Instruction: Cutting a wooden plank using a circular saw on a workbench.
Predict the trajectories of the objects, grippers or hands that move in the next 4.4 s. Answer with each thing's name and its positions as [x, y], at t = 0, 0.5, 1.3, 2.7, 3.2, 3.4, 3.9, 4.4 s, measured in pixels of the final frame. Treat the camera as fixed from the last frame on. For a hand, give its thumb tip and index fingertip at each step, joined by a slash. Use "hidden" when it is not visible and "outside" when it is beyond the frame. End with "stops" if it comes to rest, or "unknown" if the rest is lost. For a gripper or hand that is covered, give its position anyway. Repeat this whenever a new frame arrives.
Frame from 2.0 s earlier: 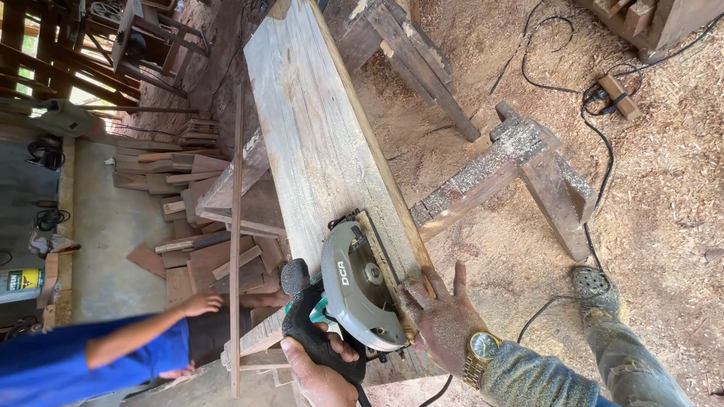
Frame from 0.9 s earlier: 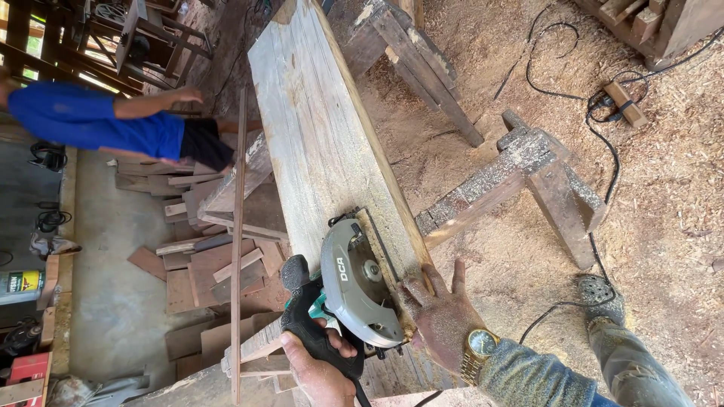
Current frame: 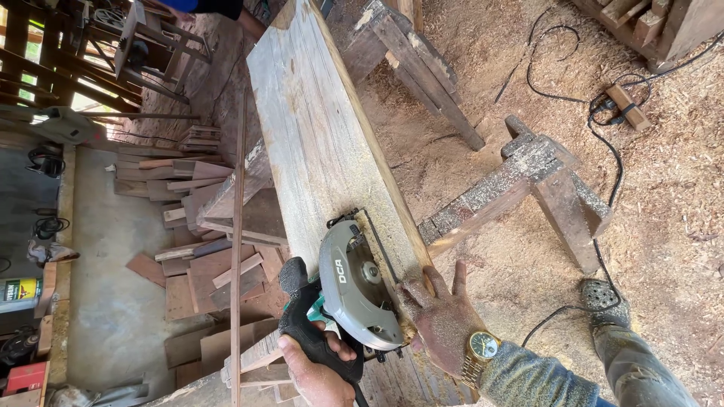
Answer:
green and grey circular saw: [342, 291] [341, 290] [340, 286] [328, 290] [305, 316] [306, 324] [307, 335] [290, 333]
left hand: [276, 345]/[318, 326] [274, 346]/[317, 324] [274, 341]/[316, 320] [282, 343]/[311, 320] [290, 351]/[305, 338] [296, 349]/[315, 337] [296, 350]/[324, 336] [268, 348]/[306, 343]
right hand: [414, 348]/[400, 298] [412, 347]/[401, 301] [411, 337]/[412, 313] [401, 329]/[399, 290] [406, 273]/[394, 244] [411, 262]/[422, 238] [412, 260]/[426, 225] [392, 249]/[400, 221]

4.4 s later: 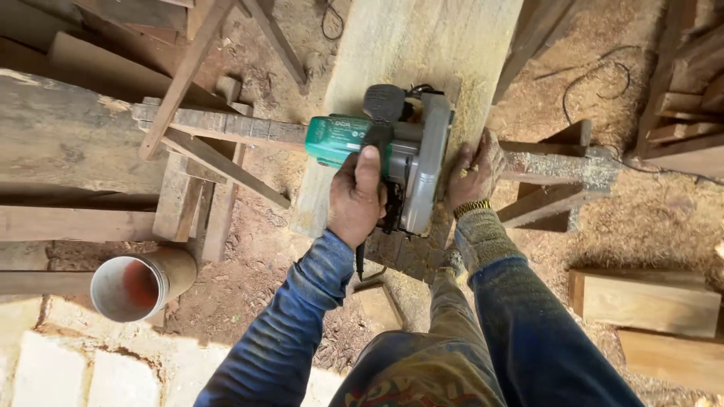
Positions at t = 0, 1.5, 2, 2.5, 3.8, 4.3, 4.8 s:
green and grey circular saw: [387, 153] [304, 224] [311, 239] [316, 231] [324, 222] [325, 220] [340, 232]
left hand: [368, 151]/[381, 170] [298, 197]/[306, 207] [288, 212]/[302, 218] [290, 197]/[305, 207] [295, 197]/[309, 210] [295, 197]/[308, 208] [301, 195]/[314, 206]
right hand: [471, 147]/[485, 128] [458, 179]/[467, 136] [419, 241]/[401, 226] [433, 170]/[430, 133] [439, 182]/[476, 132] [405, 331]/[397, 289] [491, 373]/[510, 368]

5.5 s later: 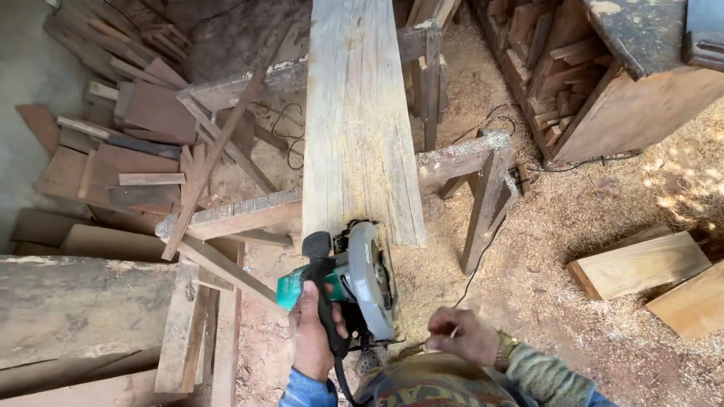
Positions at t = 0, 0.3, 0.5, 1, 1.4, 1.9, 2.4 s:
green and grey circular saw: [343, 285] [357, 288] [363, 290] [364, 287] [364, 288] [364, 293] [363, 302]
left hand: [307, 287]/[333, 292] [325, 296]/[351, 296] [330, 297]/[356, 296] [327, 300]/[350, 307] [326, 310]/[351, 313] [324, 322]/[350, 320] [319, 338]/[346, 332]
right hand: [430, 343]/[434, 338] [412, 351]/[417, 352] [410, 356]/[418, 343] [410, 348]/[411, 347] [404, 354]/[407, 356] [403, 360]/[403, 364] [397, 370]/[412, 347]

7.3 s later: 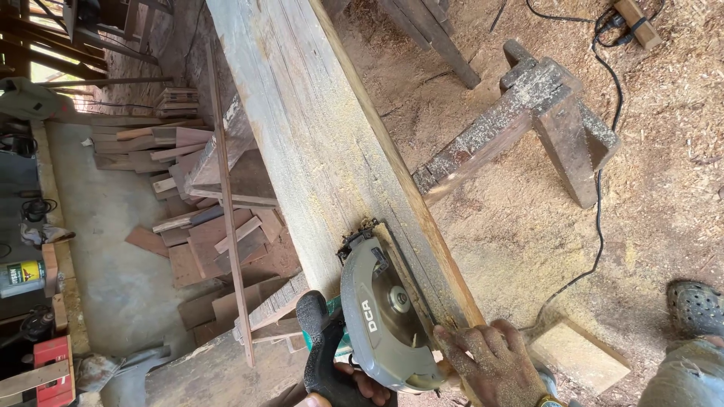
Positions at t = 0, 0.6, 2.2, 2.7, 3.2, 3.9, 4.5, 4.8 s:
left hand: [303, 394]/[349, 365] [293, 388]/[344, 338] unknown
right hand: [455, 365]/[439, 330] [446, 364]/[434, 322] [473, 380]/[454, 342] [468, 369]/[446, 336] [466, 363]/[445, 333] [462, 355]/[441, 325] [455, 359]/[438, 324] [453, 356]/[436, 320]

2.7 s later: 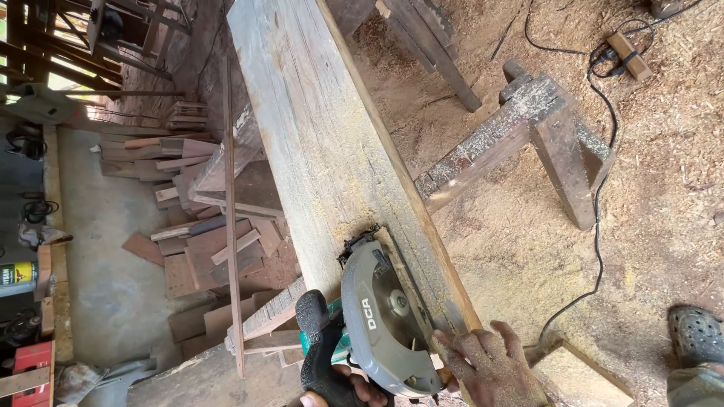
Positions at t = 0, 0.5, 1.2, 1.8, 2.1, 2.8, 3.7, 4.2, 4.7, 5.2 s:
green and grey circular saw: hidden [369, 318] [366, 311] [364, 308] [363, 307] [359, 300] [357, 287] [362, 284] [361, 290] [354, 279]
right hand: [459, 373]/[439, 339] [457, 367]/[438, 336] [454, 359]/[435, 327] [447, 362]/[431, 326] [445, 359]/[430, 321] [441, 355]/[425, 317] [434, 343]/[422, 300] [443, 338]/[423, 301] [442, 342]/[426, 305] [430, 330]/[420, 289]

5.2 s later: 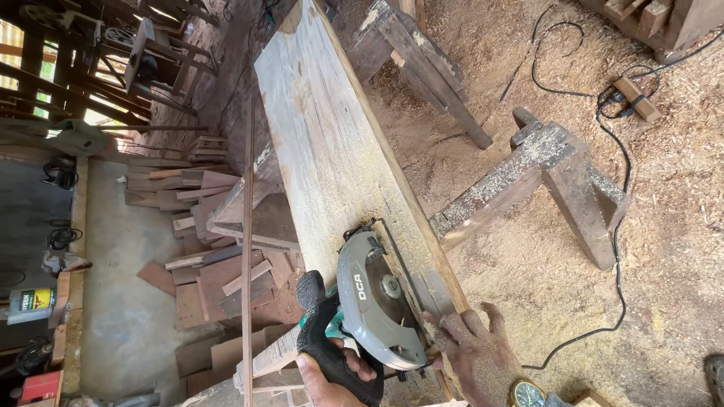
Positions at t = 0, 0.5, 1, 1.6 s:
green and grey circular saw: [362, 303] [359, 297] [357, 292] [355, 288]
left hand: [293, 363]/[336, 341] [293, 354]/[335, 335] [289, 346]/[331, 327] [289, 340]/[329, 323]
right hand: [437, 357]/[427, 315] [429, 352]/[423, 306] [428, 347]/[420, 302] [417, 346]/[417, 294]

